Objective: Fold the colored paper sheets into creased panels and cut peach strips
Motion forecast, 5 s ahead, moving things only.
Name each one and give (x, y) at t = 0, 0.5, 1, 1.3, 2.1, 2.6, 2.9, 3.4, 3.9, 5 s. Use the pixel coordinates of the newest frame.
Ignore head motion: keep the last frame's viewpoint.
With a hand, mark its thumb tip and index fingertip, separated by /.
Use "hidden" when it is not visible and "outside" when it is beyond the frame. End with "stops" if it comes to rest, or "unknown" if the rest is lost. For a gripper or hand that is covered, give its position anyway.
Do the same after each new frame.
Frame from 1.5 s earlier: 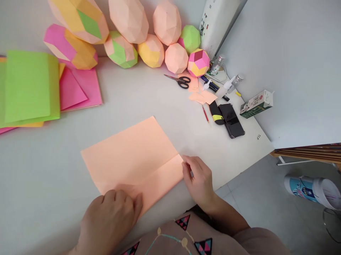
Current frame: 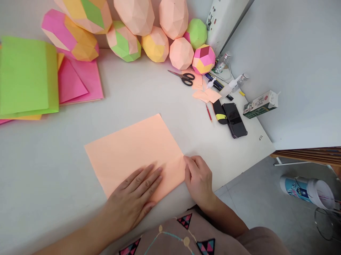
peach paper sheet: (137, 160) (139, 158) (139, 158) (140, 158) (142, 155) (136, 153) (136, 152) (141, 147) stops
left hand: (157, 200)/(165, 176) (158, 200)/(166, 176) (159, 198)/(166, 175) (158, 197)/(165, 174) (158, 192)/(165, 170) (155, 193)/(161, 167) (155, 193)/(161, 167) (145, 185)/(157, 173) (138, 193)/(154, 172) (135, 198)/(155, 171)
right hand: (192, 165)/(183, 157) (192, 164)/(184, 157) (189, 162)/(183, 156) (161, 183)/(168, 162) (194, 173)/(193, 163) (161, 187)/(169, 159) (177, 170)/(187, 148) (163, 183)/(162, 185) (147, 194)/(157, 197) (152, 194)/(163, 197)

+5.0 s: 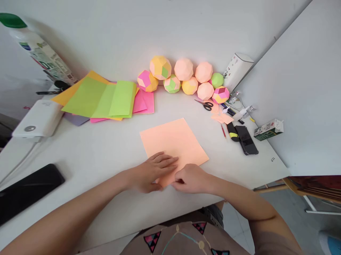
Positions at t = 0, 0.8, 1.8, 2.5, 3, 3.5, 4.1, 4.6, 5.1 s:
peach paper sheet: (174, 147) (173, 147) (180, 143) (185, 145) (186, 144) (185, 146) (185, 148) (187, 148) (188, 143)
left hand: (162, 186)/(179, 167) (160, 187)/(175, 160) (172, 180)/(176, 151) (172, 174)/(171, 145) (172, 173)/(174, 150) (170, 172)/(176, 152) (170, 172)/(175, 152) (170, 171)/(172, 147) (167, 162)/(162, 139)
right hand: (176, 183)/(185, 187) (210, 160)/(215, 161) (212, 153)/(211, 147) (216, 153)/(214, 144) (216, 154)/(211, 144) (211, 156)/(209, 147) (210, 159)/(208, 149) (212, 158)/(210, 145) (216, 153)/(218, 156)

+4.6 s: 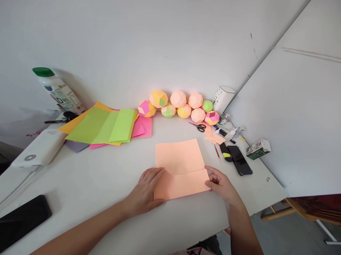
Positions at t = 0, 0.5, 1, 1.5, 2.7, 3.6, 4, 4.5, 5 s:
peach paper sheet: (181, 170) (181, 166) (187, 166) (182, 170) (182, 174) (179, 181) (177, 185) (176, 184) (178, 181)
left hand: (163, 197)/(166, 170) (161, 187)/(156, 163) (163, 196)/(168, 176) (160, 195)/(165, 198) (159, 182)/(153, 195) (156, 182)/(156, 195) (150, 170)/(154, 164) (171, 215)/(176, 188) (171, 215)/(174, 186)
right hand: (206, 180)/(204, 166) (209, 174)/(211, 178) (219, 172)/(213, 173) (211, 171)/(212, 178) (204, 176)/(196, 173) (181, 169)/(185, 172) (183, 166)/(186, 171) (179, 168)/(182, 171) (182, 161)/(179, 163)

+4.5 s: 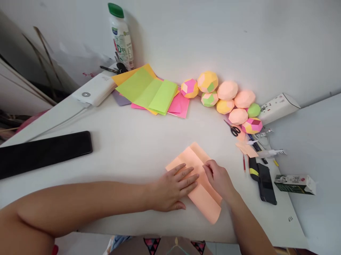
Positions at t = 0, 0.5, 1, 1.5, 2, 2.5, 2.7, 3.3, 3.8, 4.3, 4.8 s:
right hand: (206, 166)/(206, 170) (210, 160)/(205, 160) (207, 156)/(203, 154) (206, 159)/(195, 152) (206, 158)/(195, 151) (205, 158)/(195, 150) stops

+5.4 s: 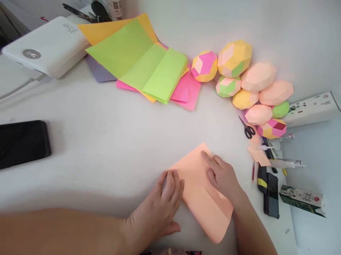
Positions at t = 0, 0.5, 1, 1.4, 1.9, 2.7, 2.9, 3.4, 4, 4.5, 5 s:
peach paper sheet: (202, 191) (202, 191) (202, 192) (202, 192) (201, 193) (201, 193) (202, 192) (201, 192) (202, 192) (211, 192) (210, 192)
left hand: (181, 225)/(184, 181) (180, 225)/(183, 181) (180, 224)/(181, 180) (180, 224)/(182, 183) (180, 225)/(182, 187) (180, 224)/(182, 192) (183, 226)/(186, 203) (175, 204)/(167, 179) (172, 169)/(187, 168) stops
right hand: (213, 166)/(203, 150) (211, 166)/(201, 148) (211, 165)/(201, 147) (210, 166)/(201, 148) (210, 166)/(201, 147) (210, 166)/(201, 148) (210, 166)/(202, 148) (210, 167)/(201, 148) (210, 166)/(201, 148) (177, 205)/(171, 184) (175, 192)/(172, 182)

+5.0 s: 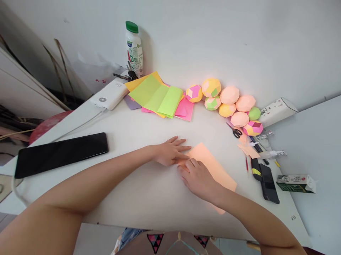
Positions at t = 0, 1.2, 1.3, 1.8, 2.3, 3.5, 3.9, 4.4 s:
peach paper sheet: (209, 172) (189, 176) (189, 176) (188, 181) (190, 178) (194, 179) stops
left hand: (179, 160)/(191, 159) (186, 195)/(175, 194) (187, 195)/(179, 190) (206, 180)/(202, 177) (206, 180)/(214, 168) (204, 181)/(211, 168) (204, 180)/(213, 166) (204, 180)/(214, 166)
right hand: (184, 176)/(181, 170) (218, 185)/(216, 177) (218, 185)/(215, 176) (216, 184)/(213, 173) (218, 185)/(216, 177) (218, 188)/(230, 178) (218, 190)/(222, 193) (222, 194)/(224, 195)

